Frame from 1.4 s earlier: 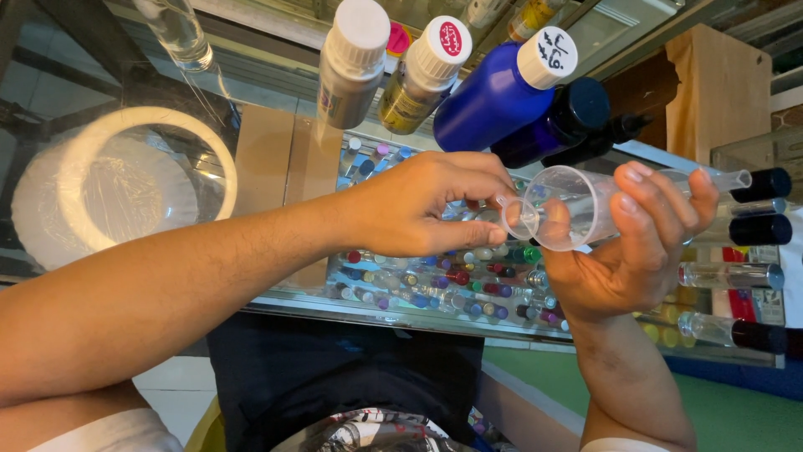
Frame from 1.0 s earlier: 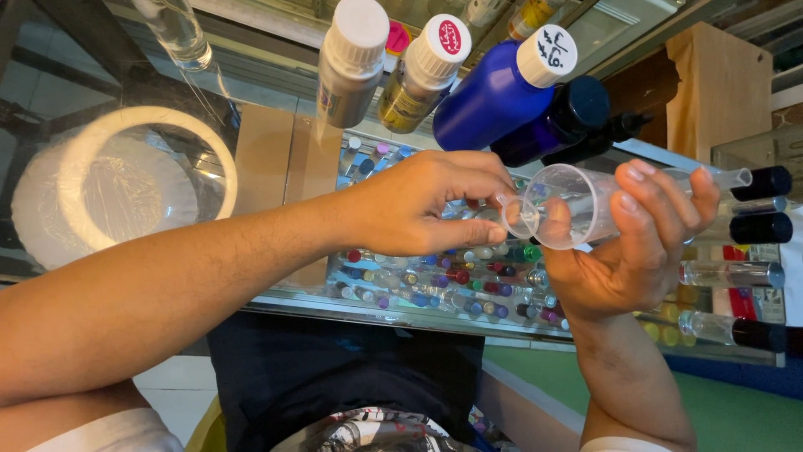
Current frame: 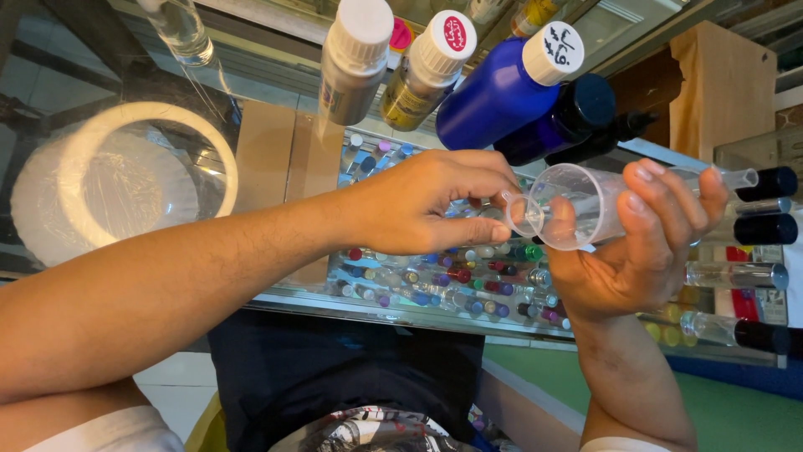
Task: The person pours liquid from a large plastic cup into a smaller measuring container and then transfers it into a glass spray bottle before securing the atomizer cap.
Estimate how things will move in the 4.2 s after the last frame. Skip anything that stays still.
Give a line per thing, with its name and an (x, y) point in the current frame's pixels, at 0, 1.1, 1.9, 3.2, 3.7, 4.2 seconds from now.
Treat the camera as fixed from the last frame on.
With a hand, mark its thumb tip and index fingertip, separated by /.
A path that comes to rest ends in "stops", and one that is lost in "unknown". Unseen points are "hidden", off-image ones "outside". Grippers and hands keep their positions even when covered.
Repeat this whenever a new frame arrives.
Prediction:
clear plastic measuring cylinder: (626, 200) (627, 199) (628, 199) (646, 207) (652, 198) (664, 207)
right hand: (567, 200)/(621, 203) (564, 199)/(634, 202) (569, 196)/(627, 200) (590, 217)/(598, 217) (585, 206)/(604, 210) (596, 211)/(598, 214)

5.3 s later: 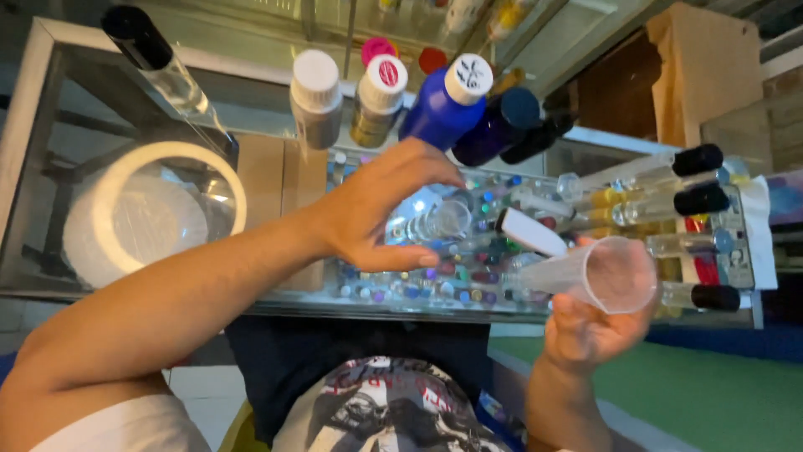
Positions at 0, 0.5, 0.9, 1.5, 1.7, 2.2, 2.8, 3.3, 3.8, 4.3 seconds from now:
clear plastic measuring cylinder: (580, 275) (470, 341) (255, 222) (243, 179) stops
small clear plastic funnel: (453, 217) (453, 217) (453, 217) (453, 217) (455, 220) (471, 212) (426, 308) (335, 220) stops
metallic atomizer pump with dip tube: hidden hidden hidden hidden hidden hidden (462, 233) (462, 233) (461, 239) (515, 261)
left hand: (435, 258)/(460, 188) (462, 370)/(455, 309) (312, 242)/(265, 205) (274, 244)/(160, 186) (378, 305)/(327, 264) (385, 273)/(356, 230) (427, 337)/(418, 316) (339, 208)/(337, 206) (408, 250)/(390, 214) (442, 246)/(429, 194)
right hand: (564, 297)/(634, 255) (453, 380)/(498, 306) (485, 265)/(503, 244) (463, 250)/(470, 223) (478, 224)/(455, 221) (472, 220)/(470, 218) (434, 324)/(428, 312) (458, 246)/(466, 238) (455, 240)/(460, 236) (540, 264)/(525, 254)

